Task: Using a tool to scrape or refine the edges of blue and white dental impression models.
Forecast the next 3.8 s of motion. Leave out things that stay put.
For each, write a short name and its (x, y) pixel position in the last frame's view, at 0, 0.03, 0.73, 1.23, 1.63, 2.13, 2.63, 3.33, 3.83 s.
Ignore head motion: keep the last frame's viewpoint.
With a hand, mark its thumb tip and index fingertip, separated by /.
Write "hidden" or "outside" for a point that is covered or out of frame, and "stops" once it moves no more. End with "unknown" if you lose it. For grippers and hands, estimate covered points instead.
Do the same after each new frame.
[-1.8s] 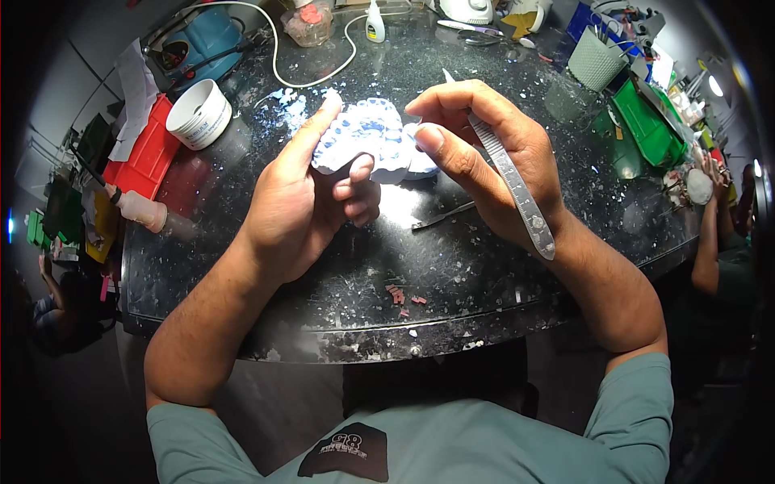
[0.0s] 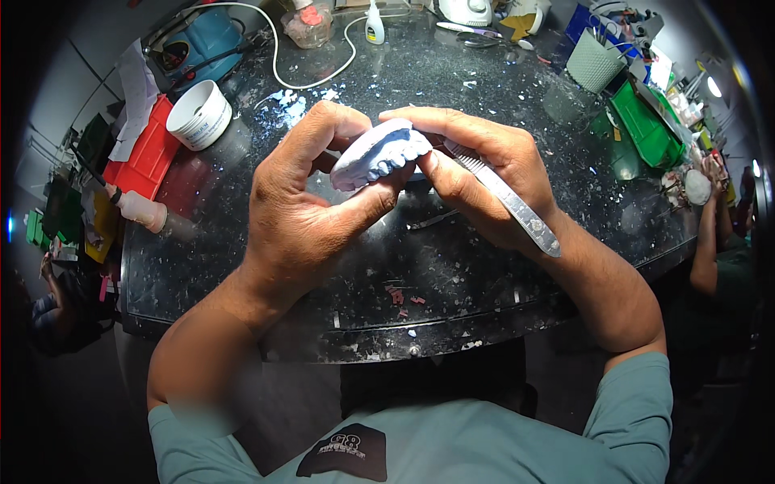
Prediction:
blue lower dental model: (379, 154) (379, 154) (342, 156) (351, 174) (350, 177) stops
flat-handled metal scalpel: (494, 185) (494, 185) (477, 210) (478, 234) (480, 236) (484, 238) (483, 242) stops
left hand: (392, 188)/(377, 145) (390, 187)/(375, 146) (383, 166)/(384, 111) (418, 201)/(383, 132) (409, 202)/(384, 139) (406, 194)/(386, 148) (409, 204)/(386, 145) (402, 202)/(386, 150) (400, 204)/(385, 152)
right hand: (425, 156)/(398, 120) (425, 159)/(398, 121) (413, 184)/(406, 160) (414, 208)/(409, 188) (421, 209)/(410, 189) (419, 209)/(413, 185) (422, 214)/(412, 193) stops

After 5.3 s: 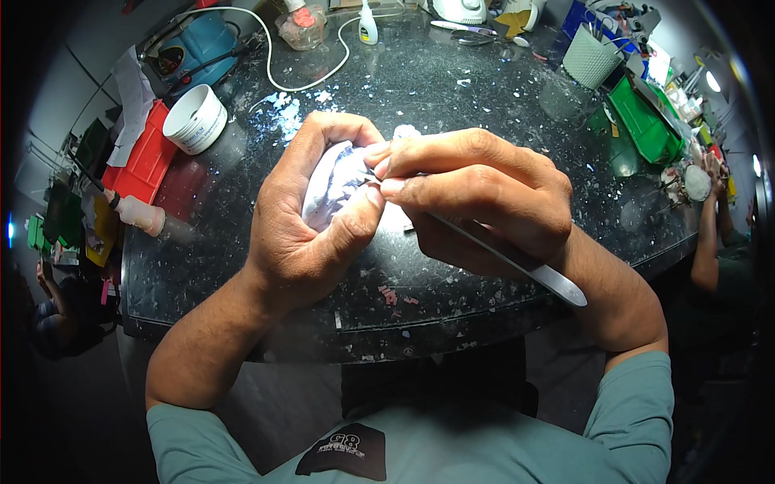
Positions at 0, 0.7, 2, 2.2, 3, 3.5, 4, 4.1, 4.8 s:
blue lower dental model: (335, 183) (334, 180) (342, 166) (342, 166) (340, 174) (341, 175) (350, 177) (355, 184) (349, 177)
flat-handled metal scalpel: (476, 240) (469, 240) (485, 219) (482, 226) (476, 232) (481, 241) (483, 231) (488, 230) (471, 269)
left hand: (379, 202)/(374, 140) (376, 198)/(372, 131) (386, 175)/(389, 118) (383, 178)/(387, 127) (380, 183)/(381, 128) (375, 187)/(386, 127) (393, 186)/(389, 122) (398, 191)/(390, 120) (389, 198)/(386, 114)
right hand: (405, 207)/(401, 186) (406, 198)/(407, 191) (415, 173)/(418, 167) (410, 182)/(410, 176) (411, 183)/(409, 183) (413, 194)/(412, 191) (415, 197)/(409, 184) (424, 197)/(418, 180) (413, 248)/(402, 219)

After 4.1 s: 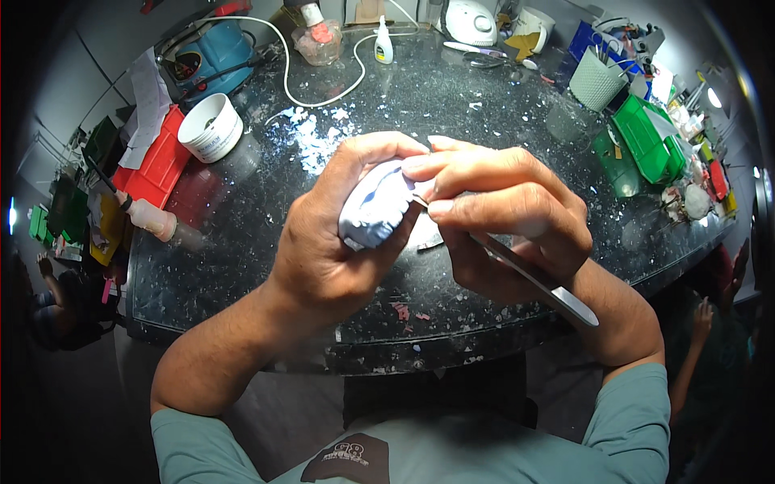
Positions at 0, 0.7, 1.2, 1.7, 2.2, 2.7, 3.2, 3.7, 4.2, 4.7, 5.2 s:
blue lower dental model: (378, 204) (371, 197) (369, 196) (368, 195) (368, 191) (370, 183) stops
flat-handled metal scalpel: (501, 252) (484, 286) (485, 282) (486, 278) (484, 263) (484, 255) (479, 261) (473, 262) (481, 261) stops
left hand: (417, 213)/(413, 145) (408, 219)/(408, 139) (402, 214)/(406, 137) (400, 213)/(408, 140) (409, 211)/(403, 142) (408, 203)/(415, 156) (396, 208)/(412, 143) (400, 207)/(402, 138) (411, 209)/(401, 139) (401, 207)/(403, 136) (397, 211)/(399, 135)
right hand: (442, 219)/(440, 205) (430, 266)/(423, 240) (430, 262)/(423, 233) (429, 261)/(426, 232) (429, 247)/(424, 219) (428, 219)/(425, 207) (424, 229)/(421, 214) (420, 232)/(417, 214) (426, 227)/(422, 208) (427, 215)/(420, 212) (430, 218)/(419, 217)

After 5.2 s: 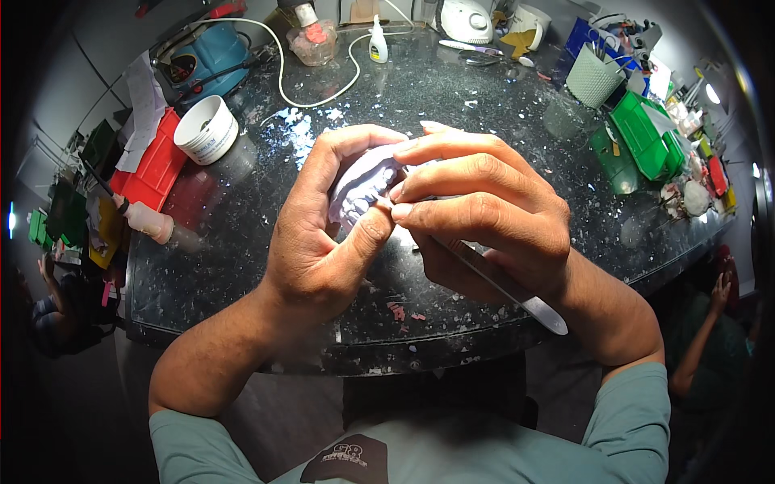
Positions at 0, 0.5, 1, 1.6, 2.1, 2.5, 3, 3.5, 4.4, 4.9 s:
blue lower dental model: (363, 186) (363, 185) (355, 177) (348, 172) (341, 185) (374, 206) (368, 231) stops
blue upper dental model: (415, 153) (415, 153) (415, 153) (415, 153) (415, 153) (415, 153) (427, 161) (392, 173) (361, 186) (365, 192)
flat-handled metal scalpel: (475, 260) (475, 254) (490, 236) (490, 239) (493, 234) (512, 160) (480, 173) (485, 185) (505, 170) (488, 186)
left hand: (389, 211)/(391, 135) (391, 208)/(393, 138) (298, 158)/(390, 126) (307, 124)/(395, 167) (312, 119)/(397, 175) (381, 195)/(378, 186) (393, 197)/(378, 148) (386, 186)/(388, 150) (303, 130)/(396, 142) (310, 132)/(402, 145)
right hand: (423, 218)/(411, 218) (422, 214)/(417, 211) (434, 196)/(435, 181) (436, 196)/(429, 183) (442, 187)/(435, 173) (450, 123)/(441, 127) (436, 171)/(440, 137) (420, 181)/(422, 132) (453, 142)/(445, 93) (435, 166)/(439, 130)

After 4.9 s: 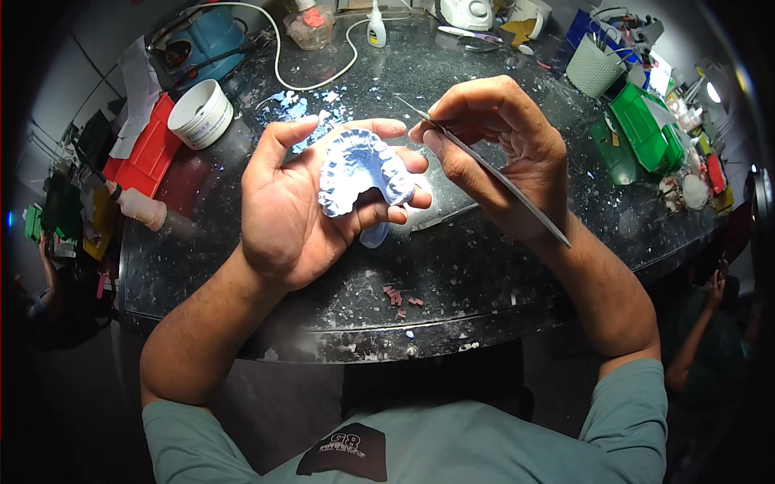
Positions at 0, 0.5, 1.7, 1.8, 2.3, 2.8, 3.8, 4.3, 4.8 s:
blue lower dental model: (374, 232) (374, 232) (374, 232) (374, 232) (374, 232) (374, 232) (386, 194) (395, 200) (395, 200)
blue upper dental model: (361, 169) (360, 153) (340, 133) (335, 128) (320, 117) (366, 146) (357, 126) (328, 126) (349, 143)
flat-handled metal scalpel: (487, 166) (484, 170) (546, 173) (531, 144) (526, 192) (495, 147) (468, 167) (502, 148) (471, 181)
left hand: (305, 111)/(399, 125) (302, 122)/(380, 116) (329, 161)/(376, 83) (339, 142)/(364, 78) (338, 124)/(355, 96) (398, 171)/(379, 134) (376, 131)/(378, 130) (293, 97)/(354, 101) (300, 96)/(382, 111)
right hand: (432, 145)/(438, 108) (431, 150)/(424, 117) (481, 89)/(437, 77) (502, 88)/(442, 70) (464, 133)/(464, 78) (437, 122)/(425, 126) (404, 168)/(413, 161) (438, 118)/(414, 114) (421, 160)/(416, 124)

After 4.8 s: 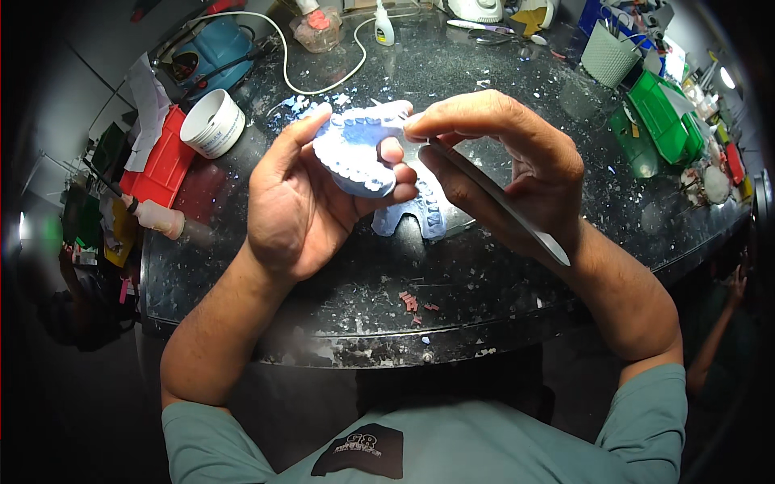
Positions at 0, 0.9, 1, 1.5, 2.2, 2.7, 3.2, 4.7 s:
blue upper dental model: (358, 149) (347, 170) (346, 170) (369, 153) (362, 145) (350, 155) (349, 160) (353, 170)
flat-handled metal scalpel: (484, 185) (480, 175) (479, 175) (502, 182) (493, 175) (483, 198) (473, 239) (477, 229)
left hand: (306, 103)/(391, 113) (299, 98)/(404, 158) (299, 96)/(405, 161) (320, 115)/(397, 137) (342, 137)/(393, 115) (394, 167)/(392, 106) (407, 187)/(387, 109) (428, 202)/(389, 108)
right hand: (432, 164)/(423, 128) (426, 159)/(423, 137) (425, 162)/(419, 136) (459, 152)/(436, 135) (438, 154)/(430, 120) (431, 174)/(426, 147) (418, 208)/(418, 196) (418, 209)/(418, 197)

